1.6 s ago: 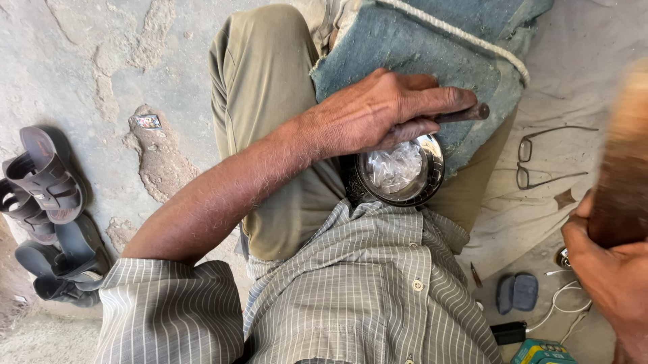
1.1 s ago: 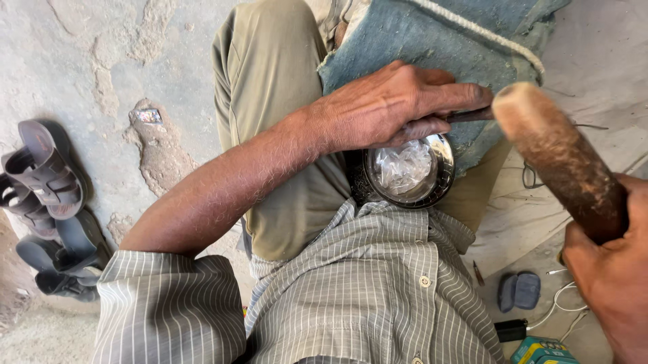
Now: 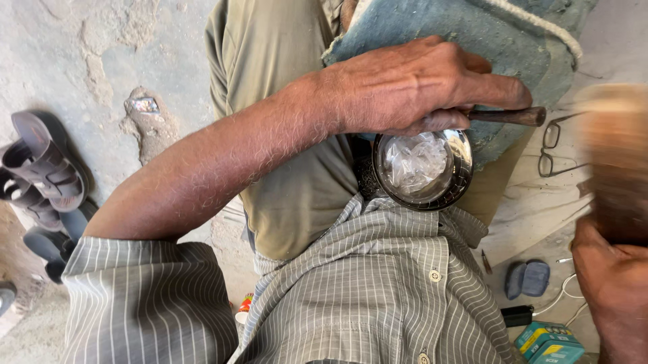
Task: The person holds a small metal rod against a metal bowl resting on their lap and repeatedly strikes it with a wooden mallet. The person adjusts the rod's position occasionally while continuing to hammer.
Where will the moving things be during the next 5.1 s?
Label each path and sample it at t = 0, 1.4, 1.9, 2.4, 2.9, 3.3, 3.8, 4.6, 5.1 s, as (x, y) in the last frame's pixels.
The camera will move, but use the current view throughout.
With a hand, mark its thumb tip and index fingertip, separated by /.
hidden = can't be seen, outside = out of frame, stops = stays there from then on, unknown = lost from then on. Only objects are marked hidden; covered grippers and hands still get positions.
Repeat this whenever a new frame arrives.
small metal rod: (498, 116) (479, 83) (473, 81) (474, 84) (478, 91) (481, 97) (482, 97) (463, 74) (457, 76)
wooden mallet stick: (618, 167) (566, 143) (612, 101) (617, 176) (570, 127) (605, 130) (602, 138) (599, 122) (561, 97)
left hand: (472, 131)/(528, 97) (461, 104)/(496, 59) (449, 106)/(471, 64) (449, 108)/(474, 64) (448, 110)/(486, 65) (452, 108)/(496, 73) (443, 109)/(499, 77) (436, 100)/(455, 63) (433, 103)/(453, 65)
right hand: (589, 216)/(617, 198) (553, 203)/(577, 187) (584, 195)/(599, 176) (577, 191)/(597, 168) (574, 209)/(599, 195) (573, 194)/(579, 203) (571, 206)/(578, 204) (560, 193)/(572, 192) (562, 177)/(573, 173)

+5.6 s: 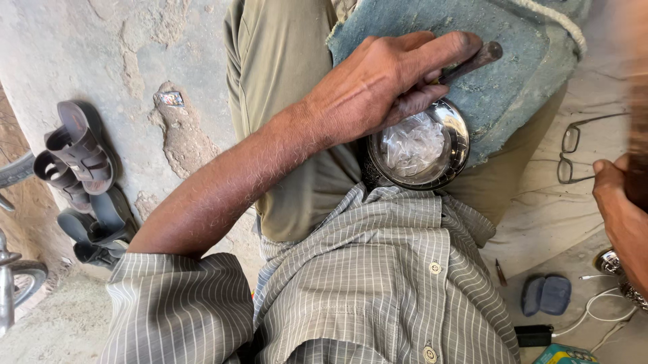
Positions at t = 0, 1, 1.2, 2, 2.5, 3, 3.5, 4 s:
wooden mallet stick: (638, 106) (594, 118) (593, 122) (602, 107) (608, 98) (592, 102) (631, 165) (589, 112)
left hand: (444, 92)/(464, 48) (444, 91)/(479, 53) (443, 93)/(482, 54) (432, 90)/(443, 55) (433, 92)/(453, 53) (435, 87)/(461, 54) (431, 94)/(466, 54) (435, 95)/(471, 51)
right hand: (581, 195)/(591, 171) (597, 209)/(619, 189) (597, 209)/(614, 190) (596, 187)/(621, 177) (602, 192)/(611, 167) (590, 188)/(606, 187) (591, 186)/(602, 192) (587, 191)/(603, 189)

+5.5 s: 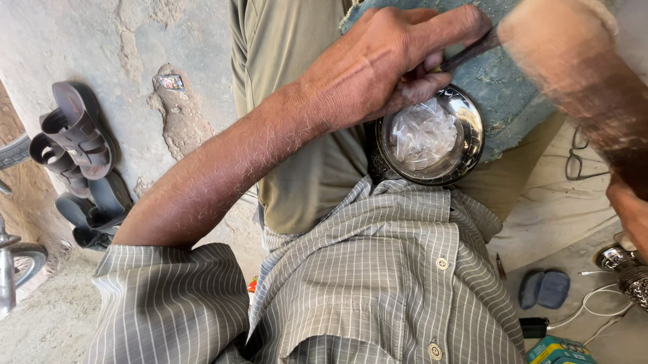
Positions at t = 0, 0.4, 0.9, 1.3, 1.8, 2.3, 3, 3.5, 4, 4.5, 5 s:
small metal rod: (470, 53) (476, 51) (480, 51) (482, 54) (456, 38) (461, 50) (464, 52) (463, 54) (466, 52) (469, 50) (526, 72)
wooden mallet stick: (589, 93) (629, 95) (596, 98) (596, 97) (618, 93) (608, 79) (639, 171) (582, 97) (605, 86) (637, 174) (621, 225)
left hand: (446, 82)/(472, 34) (442, 79)/(469, 35) (440, 77)/(470, 36) (443, 73)/(482, 31) (430, 73)/(456, 17) (436, 82)/(455, 38) (432, 82)/(458, 37) (429, 76)/(456, 36) (425, 80)/(458, 38) (427, 78)/(460, 35) (484, 95)/(551, 52)
right hand: (588, 177)/(605, 163) (581, 177)/(596, 160) (580, 180)/(591, 160) (577, 180)/(584, 159) (561, 167)/(575, 163) (579, 152)/(607, 172) (587, 156)/(601, 166) (571, 174)/(589, 150) (580, 152)/(604, 160) (588, 172)/(600, 183) (565, 203)/(582, 202)

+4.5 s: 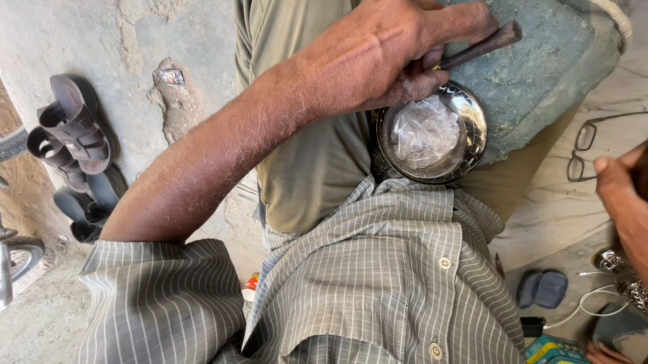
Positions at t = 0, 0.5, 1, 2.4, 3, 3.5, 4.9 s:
small metal rod: (479, 49) (537, 72) (527, 87) (512, 70) (508, 59) (500, 46) (480, 31)
wooden mallet stick: (642, 177) (626, 228) (638, 227) (633, 206) (626, 128) (641, 177) (619, 209)
left hand: (435, 76)/(471, 33) (492, 95)/(564, 52) (491, 94)/(555, 72) (472, 76)/(534, 50) (476, 81)/(535, 30) (457, 74)/(517, 18) (440, 65)/outside
right hand: (593, 174)/(604, 186) (570, 206)/(586, 204) (594, 230)/(600, 220) (594, 208)/(602, 229) (597, 191)/(598, 200) (605, 167)/(604, 184) (586, 139)/(602, 143)

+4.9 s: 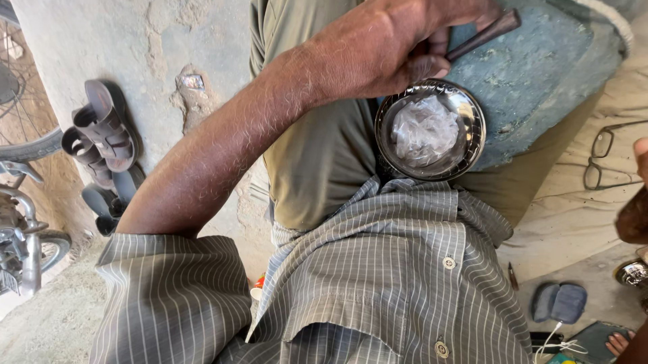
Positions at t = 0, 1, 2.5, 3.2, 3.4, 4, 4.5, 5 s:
small metal rod: (482, 37) (431, 25) (532, 77) (542, 100) (545, 99) (542, 114) (540, 115) (546, 121)
wooden mallet stick: (635, 217) (545, 93) outside (647, 176) (643, 182) (645, 198) (643, 206) outside
left hand: (444, 70)/(484, 7) (452, 53)/(436, 3) (500, 107)/(561, 57) (511, 120)/(562, 75) (511, 120)/(570, 76) (514, 130)/(565, 97) (507, 128)/(555, 95) (512, 134)/(573, 109)
right hand: (600, 145)/(617, 150) (479, 137)/(519, 95) (599, 232)/outside (614, 242)/(626, 234) (601, 257)/(647, 242) (603, 273)/(626, 267) (604, 277)/(631, 264) (594, 273)/(636, 261)

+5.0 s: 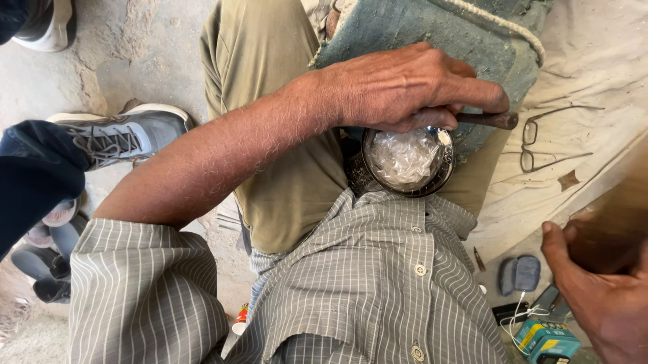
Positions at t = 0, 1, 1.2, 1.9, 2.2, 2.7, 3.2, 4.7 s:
small metal rod: (483, 119) (468, 119) (463, 92) (456, 93) (452, 93) (460, 94) (459, 100) (463, 90)
wooden mallet stick: (613, 224) (533, 181) (514, 167) (560, 140) (555, 136) (638, 135) (629, 142) (573, 135)
left hand: (458, 134)/(502, 106) (455, 127)/(496, 103) (444, 116)/(476, 78) (436, 114)/(471, 70) (436, 116)/(469, 78) (437, 112)/(476, 75) (438, 119)/(483, 84) (436, 112)/(476, 81)
right hand: (545, 246)/(574, 229) (517, 230)/(545, 217) (495, 215)/(528, 204) (573, 195)/(591, 175) (572, 194)/(604, 156) (576, 193)/(609, 178) (569, 192)/(598, 178) (567, 190)/(589, 160)

